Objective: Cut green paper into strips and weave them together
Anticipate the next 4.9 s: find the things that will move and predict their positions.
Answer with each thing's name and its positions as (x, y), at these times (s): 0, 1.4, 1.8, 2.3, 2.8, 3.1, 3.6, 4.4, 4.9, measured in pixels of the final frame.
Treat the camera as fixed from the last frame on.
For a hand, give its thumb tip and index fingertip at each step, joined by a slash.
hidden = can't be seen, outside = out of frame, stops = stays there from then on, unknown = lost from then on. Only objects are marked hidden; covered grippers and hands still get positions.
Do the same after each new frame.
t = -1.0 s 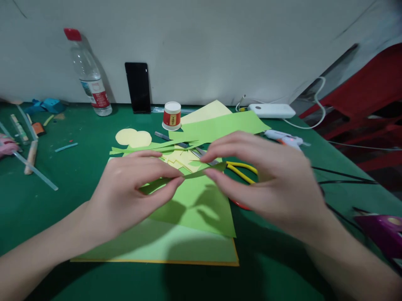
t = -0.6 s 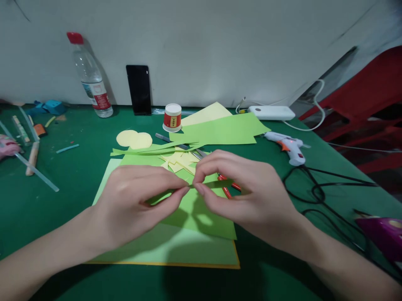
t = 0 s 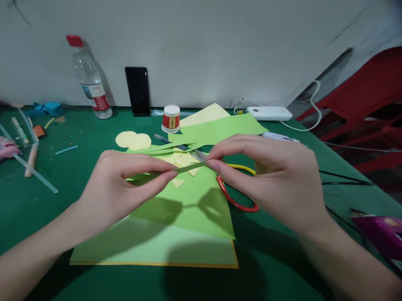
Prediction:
bunch of green paper strips: (185, 169) (181, 170) (182, 168) (177, 184) (186, 177) (176, 162) (188, 180) (196, 183) (192, 185)
left hand: (173, 176)/(178, 172) (171, 171)/(174, 174) (168, 163)/(172, 150) (178, 187)/(181, 190) (176, 186)/(177, 194) (172, 176)/(178, 186) (191, 190)/(200, 205) (194, 196)/(216, 201) (198, 201)/(206, 216)
right hand: (210, 163)/(211, 163) (202, 173)/(199, 181) (213, 159)/(213, 167) (190, 182)/(188, 189) (215, 169)/(214, 178) (231, 144)/(227, 143) (196, 185)/(188, 179) (202, 180)/(195, 173) (222, 137)/(222, 146)

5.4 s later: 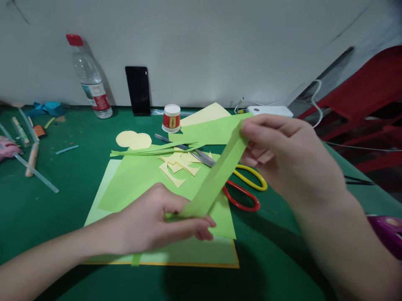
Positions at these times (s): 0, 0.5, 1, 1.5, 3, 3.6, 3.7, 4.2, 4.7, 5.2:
bunch of green paper strips: (204, 197) (185, 226) (183, 224) (199, 232) (212, 219) (209, 214) (208, 214) (204, 206) (202, 199) (202, 199)
left hand: (213, 230)/(218, 242) (189, 182)/(181, 195) (186, 182)/(185, 196) (189, 198)/(181, 219) (195, 192)/(194, 214) (196, 194)/(199, 210) (196, 193)/(200, 208) (186, 184)/(197, 191) (196, 192)/(198, 210) (196, 197)/(199, 208)
right hand: (236, 129)/(239, 136) (187, 175)/(185, 176) (188, 184)/(191, 187) (189, 194)/(202, 205) (193, 172)/(198, 183) (196, 173)/(198, 182) (196, 170)/(199, 180) (188, 179)/(198, 188) (192, 178)/(205, 197) (191, 179)/(203, 196)

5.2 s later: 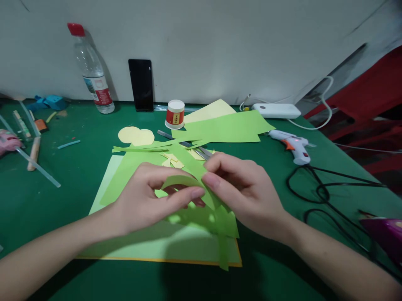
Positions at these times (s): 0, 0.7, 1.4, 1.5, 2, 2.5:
bunch of green paper strips: (209, 196) (210, 182) (200, 199) (203, 194) (194, 200) (196, 143)
left hand: (203, 194)/(206, 206) (202, 185)/(206, 185) (188, 174)/(192, 184) (189, 171)/(192, 187) (194, 180)/(187, 199) (179, 167)/(174, 185)
right hand: (198, 175)/(211, 194) (204, 164)/(210, 180) (188, 185)/(190, 158) (187, 182)/(188, 162) (192, 173)/(191, 169) (255, 111)/(258, 110)

